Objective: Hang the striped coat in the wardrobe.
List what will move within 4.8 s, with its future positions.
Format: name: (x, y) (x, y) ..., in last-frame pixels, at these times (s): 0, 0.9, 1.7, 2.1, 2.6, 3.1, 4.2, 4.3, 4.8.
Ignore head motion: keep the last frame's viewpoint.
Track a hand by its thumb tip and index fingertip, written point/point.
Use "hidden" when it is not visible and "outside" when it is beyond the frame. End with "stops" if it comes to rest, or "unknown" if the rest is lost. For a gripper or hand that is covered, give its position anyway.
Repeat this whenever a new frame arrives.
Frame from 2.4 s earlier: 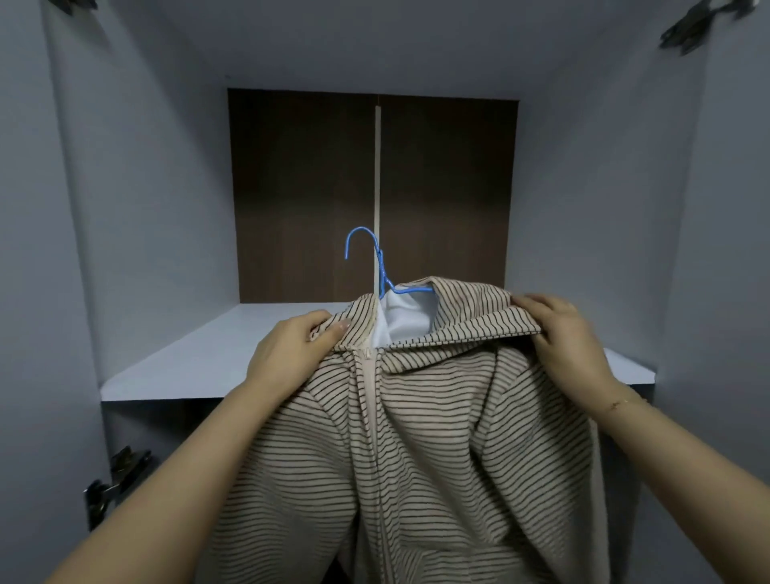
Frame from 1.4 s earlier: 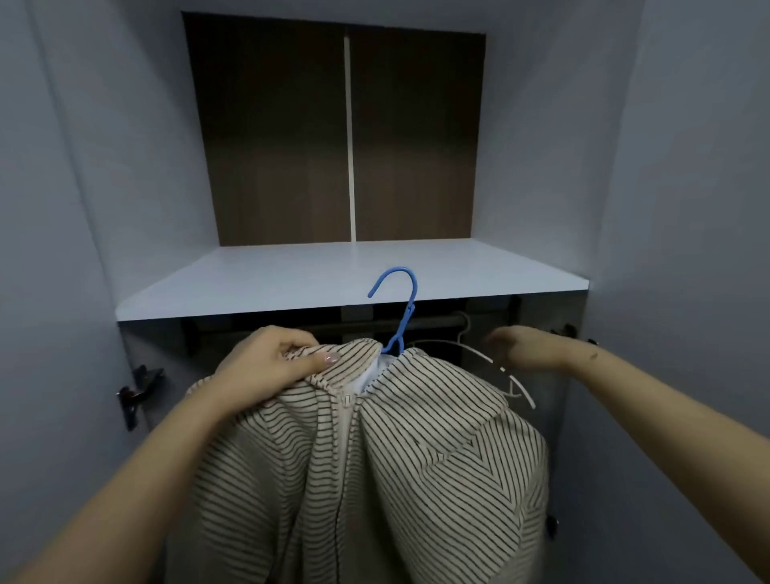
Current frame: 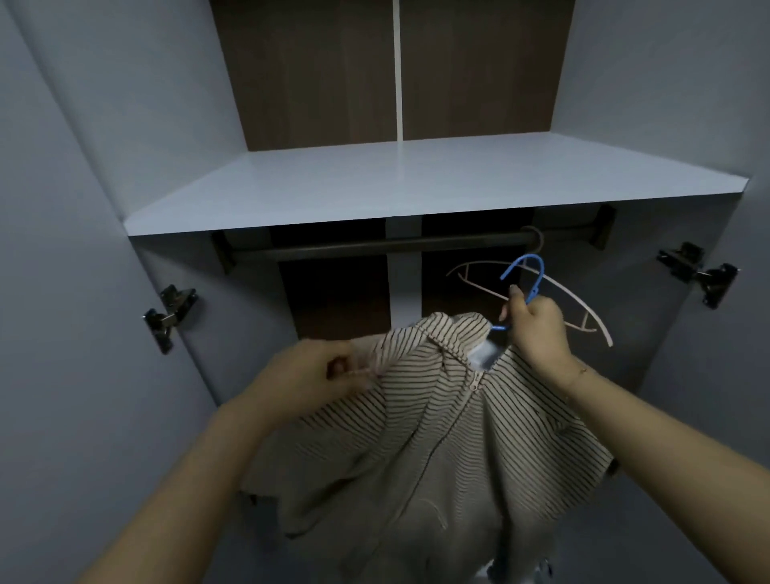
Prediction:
striped beige coat: (433, 446) (405, 418) (414, 444) (442, 460) (468, 455) (455, 492) (490, 491) (490, 502) (485, 510)
blue hanger: (527, 301) (456, 285) (433, 317) (487, 322) (498, 316) (532, 373) (539, 392) (534, 402) (474, 360)
left hand: (375, 375)/(344, 375) (387, 307)/(365, 311) (355, 335)/(347, 330) (399, 341)/(390, 330) (377, 369)/(385, 373) (294, 365)/(289, 380) (458, 372)/(457, 376) (454, 377)/(454, 383) (469, 428)/(444, 406)
right hand: (512, 285)/(500, 321) (524, 374)/(551, 354) (543, 332)/(536, 339) (470, 304)/(464, 344) (465, 309)/(474, 350) (503, 381)/(498, 401) (543, 301)/(564, 359) (510, 326)/(541, 378) (460, 286)/(475, 319)

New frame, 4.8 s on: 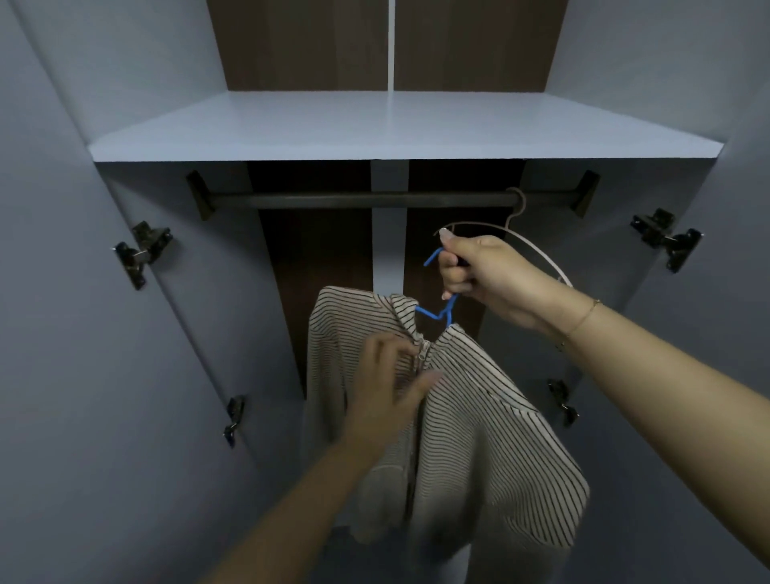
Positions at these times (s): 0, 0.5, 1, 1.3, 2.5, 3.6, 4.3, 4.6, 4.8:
striped beige coat: (445, 440) (476, 437) (460, 416) (460, 426) (444, 400) (477, 307) (453, 349) stops
blue hanger: (448, 309) (467, 303) (469, 301) (462, 311) (472, 270) (481, 234) (481, 234) hidden hidden
left hand: (437, 369)/(415, 350) (464, 345)/(447, 353) (466, 357)/(447, 318) (455, 324)/(444, 329) (447, 268)/(442, 275) (404, 332)/(409, 314) (312, 583)/(292, 532) outside outside
right hand: (437, 232)/(449, 263) (451, 227)/(469, 252) (474, 220)/(499, 241) (461, 244)/(473, 279) (526, 335)/(530, 353) (493, 345)/(493, 306) (418, 543)/(417, 467) outside outside

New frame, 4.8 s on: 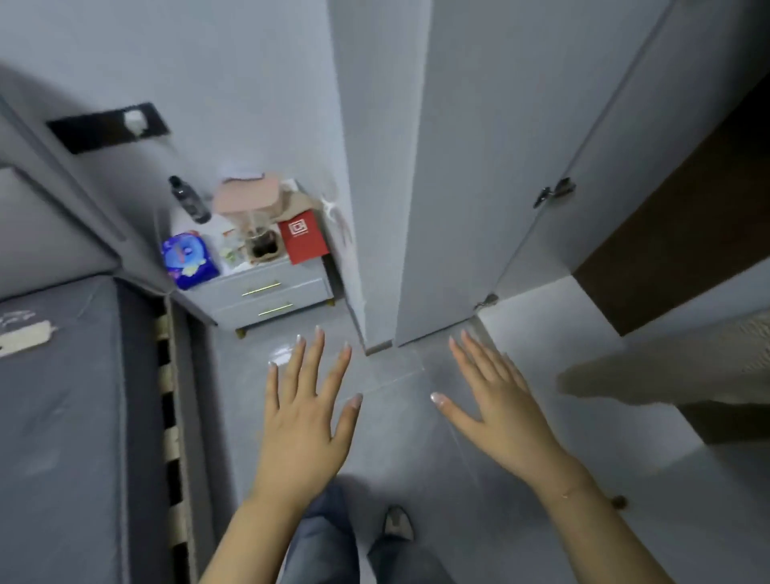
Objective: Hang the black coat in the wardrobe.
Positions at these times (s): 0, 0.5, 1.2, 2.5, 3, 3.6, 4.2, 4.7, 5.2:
left hand: (355, 394)/(345, 343) outside outside outside outside outside outside outside outside
right hand: (437, 395)/(452, 333) (38, 571)/(27, 493) outside outside outside outside outside outside outside

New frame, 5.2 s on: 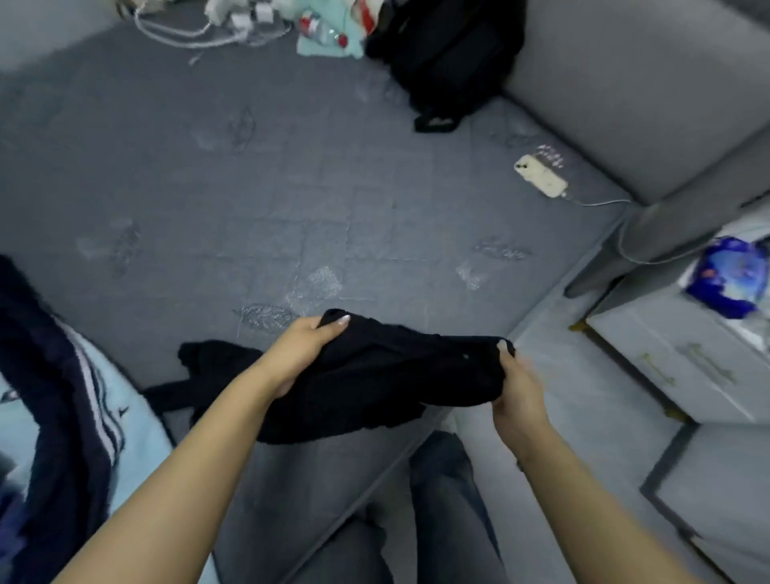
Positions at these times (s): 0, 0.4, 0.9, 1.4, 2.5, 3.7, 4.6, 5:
black coat: (367, 376) outside hidden hidden hidden hidden hidden hidden
left hand: (351, 320)/(360, 333) (547, 246)/(550, 276) unknown
right hand: (499, 341)/(482, 338) outside unknown

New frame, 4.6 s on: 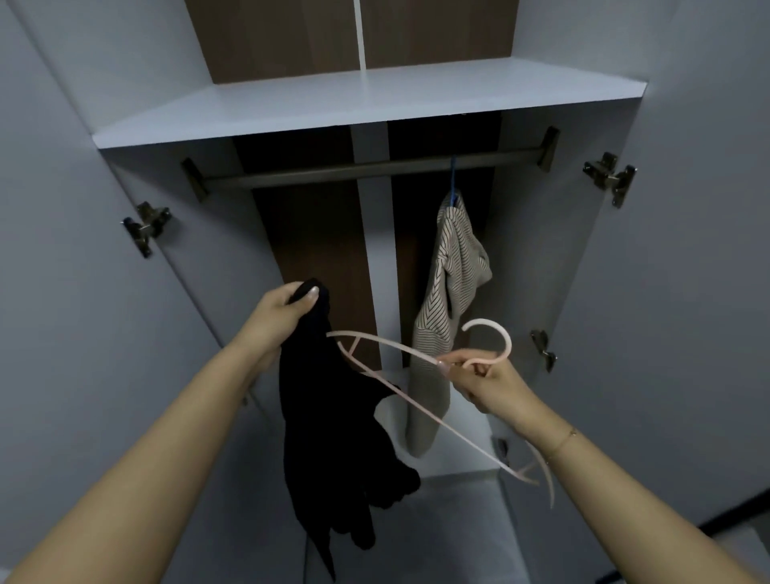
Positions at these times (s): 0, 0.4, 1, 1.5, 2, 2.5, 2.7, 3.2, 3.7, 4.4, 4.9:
pink hanger: (439, 383) (429, 396) (403, 360) (396, 330) (260, 225) (249, 247) (273, 326) (328, 335) (359, 278) (371, 231) (369, 236)
black coat: (334, 434) (294, 451) (345, 424) (322, 436) (292, 451) (280, 466) (289, 444) (362, 377) (369, 365) (416, 355) (372, 351)
left hand: (317, 289)/(326, 291) (298, 294)/(304, 301) (307, 320)/(310, 304) (333, 305)/(323, 315) (191, 259)/(229, 287) (158, 281)/(166, 323) (180, 344)/(191, 367) (269, 327)/(259, 333) (295, 273)/(297, 280) (310, 242)/(326, 254) (303, 240)/(315, 257)
right hand: (442, 364)/(433, 366) (422, 380)/(409, 378) (387, 339)/(376, 335) (379, 310)/(370, 311) (369, 388)/(369, 363) (309, 389)/(312, 403) (365, 304)/(359, 311) (434, 175)/(420, 180) (412, 138)/(402, 134) (431, 255)/(446, 207) (447, 166)/(435, 175)

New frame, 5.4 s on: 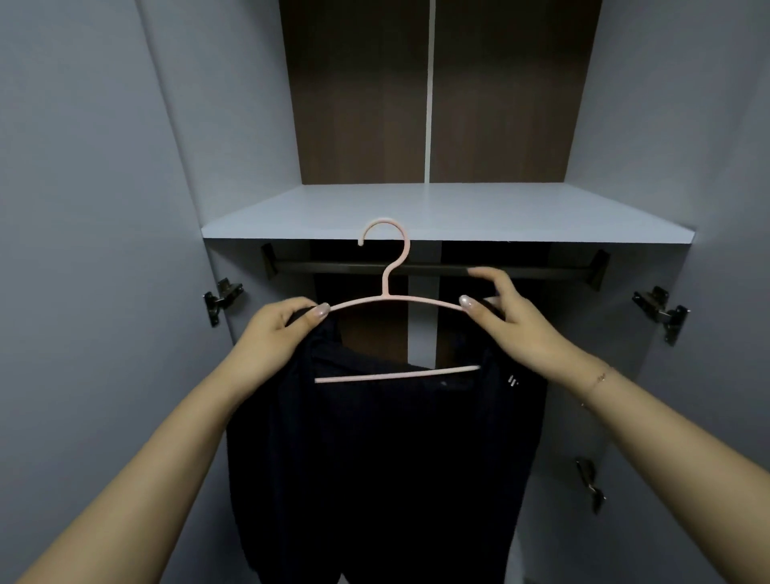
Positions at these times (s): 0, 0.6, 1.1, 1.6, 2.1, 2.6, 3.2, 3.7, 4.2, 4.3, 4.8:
pink hanger: (389, 325) (418, 139) (442, 64) (434, 174) (436, 182) stops
black coat: (385, 464) (419, 315) (439, 192) (435, 251) (442, 278) (442, 278) (442, 278) (434, 277) (431, 282) (428, 286) (427, 290)
left hand: (326, 305)/(332, 323) (362, 123)/(365, 145) (403, 50)/(404, 64) (406, 170)/(401, 182) (418, 137)/(419, 108) (392, 217)/(395, 177) (382, 346)/(409, 361) (385, 336)/(400, 330) (435, 305)/(443, 304) (440, 306)/(445, 307) (448, 316)/(454, 323)
right hand: (461, 301)/(460, 285) (491, 128)/(498, 121) (491, 56)/(500, 69) (465, 172)/(469, 178) (455, 136)/(465, 106) (460, 229)/(470, 188) (439, 312)/(436, 309) (431, 295)/(427, 298) (465, 316)/(452, 319) (463, 319)/(451, 325) (470, 318)/(460, 330)

